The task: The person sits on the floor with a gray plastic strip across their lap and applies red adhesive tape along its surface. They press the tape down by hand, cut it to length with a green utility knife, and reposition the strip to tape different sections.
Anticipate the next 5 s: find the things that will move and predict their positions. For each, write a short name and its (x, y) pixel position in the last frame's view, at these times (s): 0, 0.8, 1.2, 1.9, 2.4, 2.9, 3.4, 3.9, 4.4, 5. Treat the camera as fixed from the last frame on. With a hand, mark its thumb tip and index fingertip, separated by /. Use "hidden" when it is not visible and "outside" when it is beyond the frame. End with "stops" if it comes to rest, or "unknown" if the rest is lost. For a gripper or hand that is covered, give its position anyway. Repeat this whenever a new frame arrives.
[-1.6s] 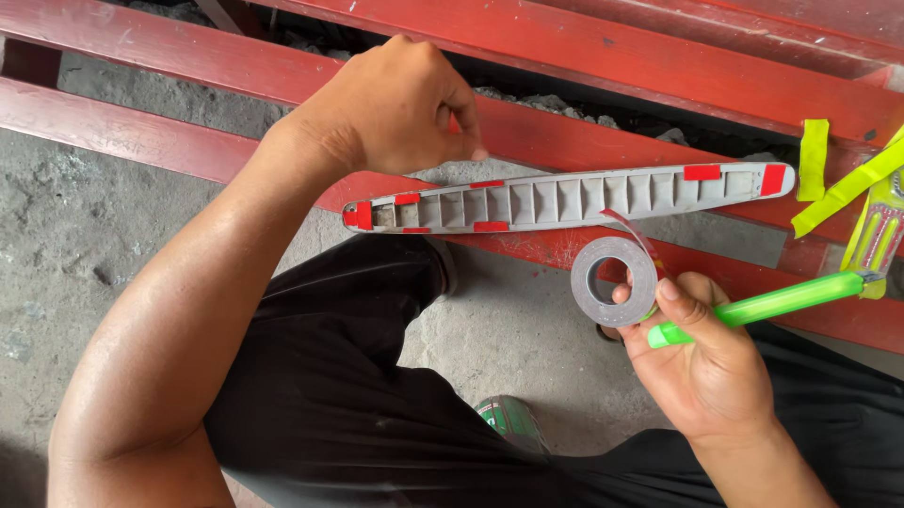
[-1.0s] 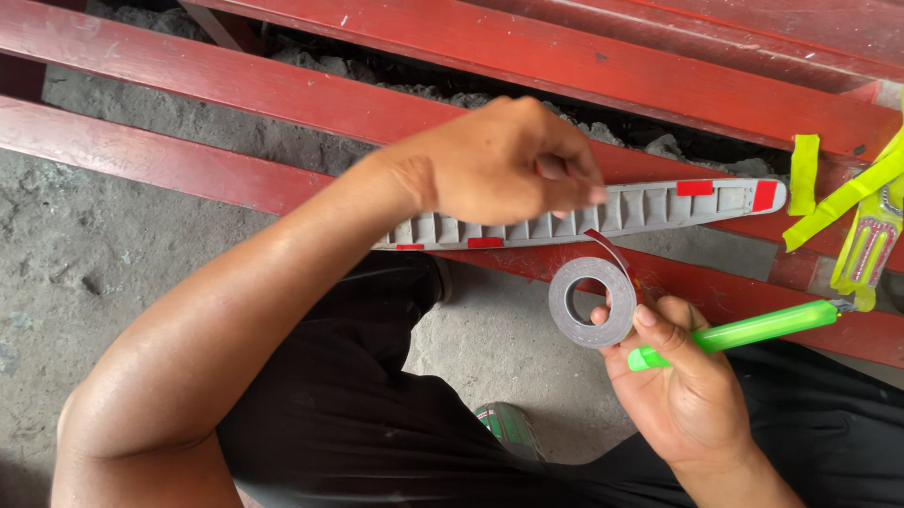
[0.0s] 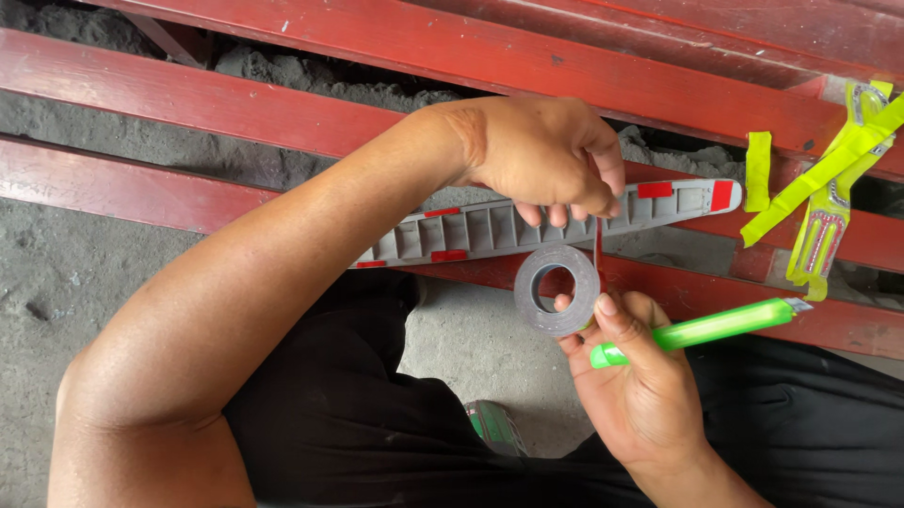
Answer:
roll of red adhesive tape: (557, 291) (524, 297) (487, 298) (519, 258) (544, 251) (530, 267) (521, 268) (518, 268) (517, 266) (532, 236)
green utility knife: (698, 332) (658, 326) (607, 335) (615, 325) (643, 312) (631, 327) (618, 324) (618, 324) (612, 325) (615, 301)
left hand: (609, 212)/(610, 206) (590, 218)/(599, 209) (581, 230)/(611, 221) (632, 201)/(657, 212) (636, 198)/(672, 206) (630, 215)/(669, 212) (620, 218)/(649, 219) (608, 208)/(644, 213) (602, 201)/(635, 200) (627, 171)/(654, 169)
right hand: (612, 304)/(630, 336) (580, 304)/(601, 331) (543, 308)/(551, 320) (575, 278)/(574, 279) (607, 266)/(601, 268) (593, 282)/(594, 292) (581, 280)/(579, 284) (580, 281)/(580, 291) (576, 279)/(574, 287) (585, 253)/(577, 251)

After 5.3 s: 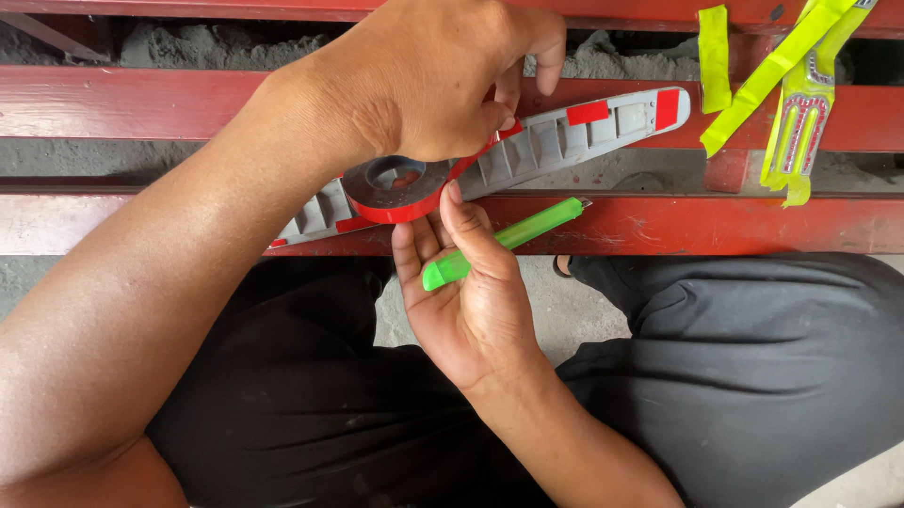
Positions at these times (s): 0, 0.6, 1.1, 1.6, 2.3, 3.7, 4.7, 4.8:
roll of red adhesive tape: (397, 183) (379, 181) (374, 173) (457, 247) (573, 171) (585, 104) (581, 91) (580, 92)
green utility knife: (504, 241) (476, 238) (456, 225) (604, 245) (748, 36) (556, 79) (549, 75) (548, 76)
left hand: (494, 94)/(526, 79) (473, 116)/(506, 84) (443, 96)/(490, 63) (388, 139)/(415, 98) (371, 141)/(402, 123) (442, 140)/(444, 123) (443, 133)/(445, 117) (443, 132)/(445, 116)
right hand: (459, 198)/(456, 200) (429, 192)/(427, 197) (413, 188)/(412, 194) (513, 235)/(499, 233) (614, 167)/(670, 214) (539, 105)/(589, 97) (545, 102)/(602, 90) (544, 102)/(600, 89)

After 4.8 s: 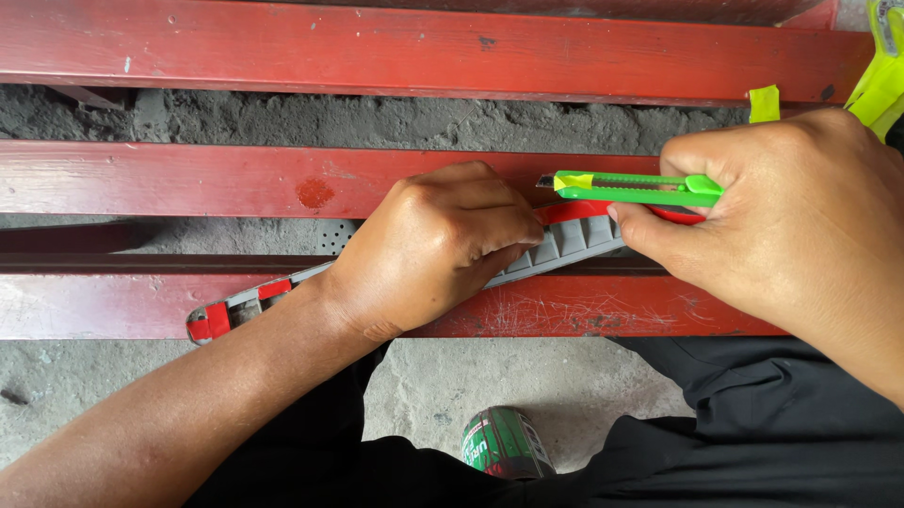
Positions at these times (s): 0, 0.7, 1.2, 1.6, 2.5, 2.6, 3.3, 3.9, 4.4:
roll of red adhesive tape: (675, 213) (671, 211) (673, 212) (673, 216) (667, 250) (662, 231) (656, 179) stops
green utility knife: (633, 189) (628, 185) (626, 187) (627, 191) (620, 244) (620, 274) (606, 291) (598, 298) (590, 287)
gray ribbed plastic strip: (520, 261) (520, 261) (522, 264) (526, 265) (467, 294) (452, 293) stops
left hand: (526, 253)/(531, 239) (531, 242)/(533, 197) (528, 241)/(537, 200) (535, 212)/(538, 204) (532, 246)/(524, 231) (523, 251)/(513, 240) (497, 218)/(488, 217) (490, 215)/(501, 216) (512, 214)/(515, 204)
right hand: (627, 216)/(693, 208) (623, 216)/(695, 215) (625, 213)/(692, 210) (629, 220)/(696, 214) (629, 266)/(703, 271) (609, 273)/(692, 288) (592, 267)/(650, 295) (595, 318)/(600, 324) (588, 297)/(601, 264)

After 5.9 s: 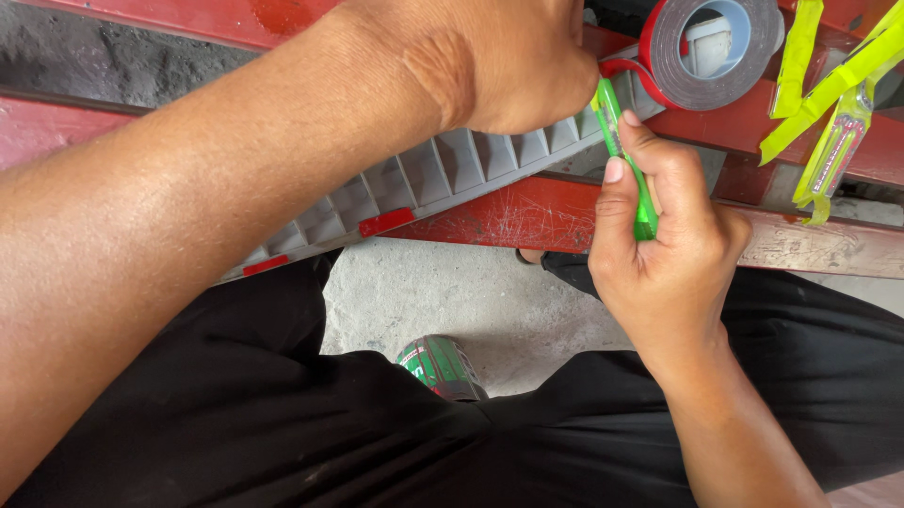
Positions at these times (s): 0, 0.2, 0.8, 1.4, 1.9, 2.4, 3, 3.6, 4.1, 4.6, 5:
roll of red adhesive tape: (710, 42) (710, 42) (710, 42) (710, 42) (710, 42) (710, 42) (710, 42) (710, 42) (710, 42) (710, 42) (712, 111)
green utility knife: (624, 155) (627, 157) (628, 157) (626, 153) (629, 161) (630, 175) (633, 182) (621, 184) (618, 197) (638, 208) (740, 148)
left hand: (576, 70)/(545, 67) (574, 58)/(541, 59) (571, 55)/(542, 52) (580, 50)/(544, 52) (581, 79)/(549, 62) (592, 104)/(576, 56) (589, 104)/(571, 55) (589, 94)/(579, 43) (592, 105)/(574, 70) (589, 113)/(582, 63) (593, 96)/(563, 80)
right hand: (616, 158)/(628, 133) (618, 160)/(631, 131) (622, 166)/(639, 146) (619, 157)/(636, 139) (617, 162)/(633, 149) (616, 174)/(632, 160) (620, 181)/(637, 168) (608, 188)/(629, 177) (606, 201)/(625, 186) (636, 224)/(659, 201) (660, 162)/(723, 156)

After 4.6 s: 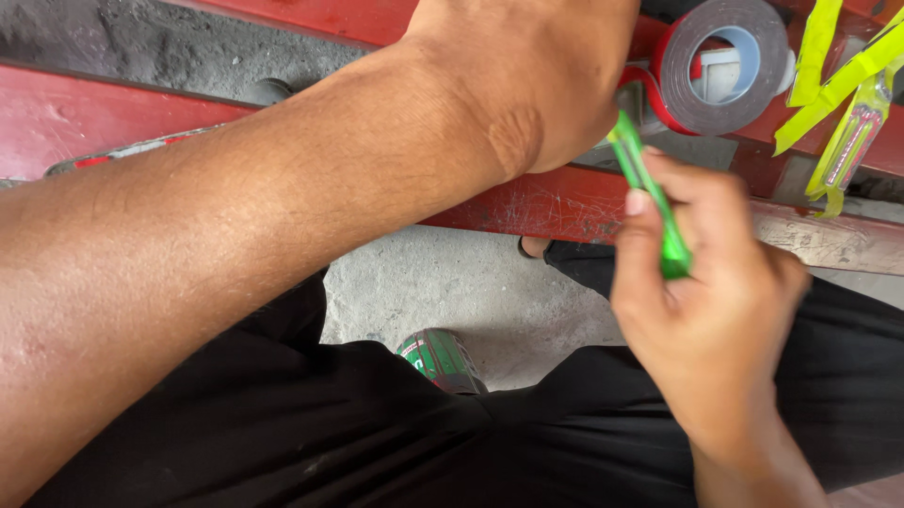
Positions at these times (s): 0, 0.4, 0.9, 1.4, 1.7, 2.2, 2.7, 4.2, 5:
roll of red adhesive tape: (722, 66) (731, 86) outside outside (835, 180) (849, 171) (727, 192) (674, 52) (639, 69)
green utility knife: (647, 190) (757, 127) (896, 147) outside outside outside (852, 215) outside (609, 20)
left hand: (598, 90)/(592, 38) (603, 71)/(571, 55) (539, 93)/(542, 101) (610, 80)/(574, 62) (612, 45)/(594, 7) outside outside (576, 87)/(606, 44) (541, 74)/(532, 67)
right hand: (645, 207)/(669, 182) (672, 143)/(739, 136) (848, 136)/(869, 154) (850, 199)/(888, 258) (799, 214)/(861, 282) (820, 207)/(868, 281) (713, 215)/(781, 266) (617, 80)/(658, 76) (599, 94)/(644, 67)

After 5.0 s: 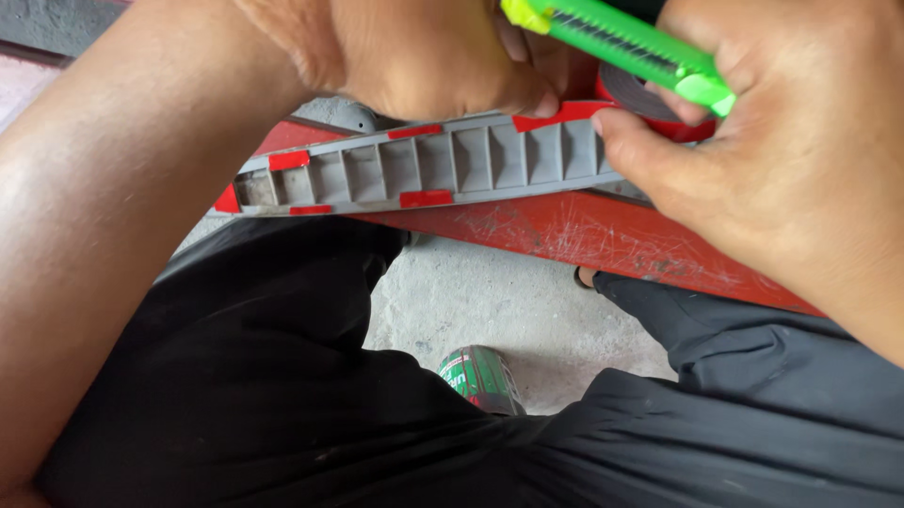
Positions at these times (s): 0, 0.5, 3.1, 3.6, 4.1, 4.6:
roll of red adhesive tape: (653, 99) (651, 97) (637, 120) (678, 88) (694, 69) (737, 179)
green utility knife: (619, 45) (642, 50) (695, 110) (766, 73) (770, 18) (831, 38)
left hand: (551, 102)/(546, 93) (554, 100)/(540, 79) (525, 140)/(519, 136) (538, 116)/(531, 115) (520, 51)/(515, 37) (454, 171)/(473, 114)
right hand: (609, 125)/(659, 97) (596, 130)/(602, 47) (586, 143)/(631, 134) (627, 140)/(669, 129) (646, 111)/(702, 74) (693, 216)/(839, 192)

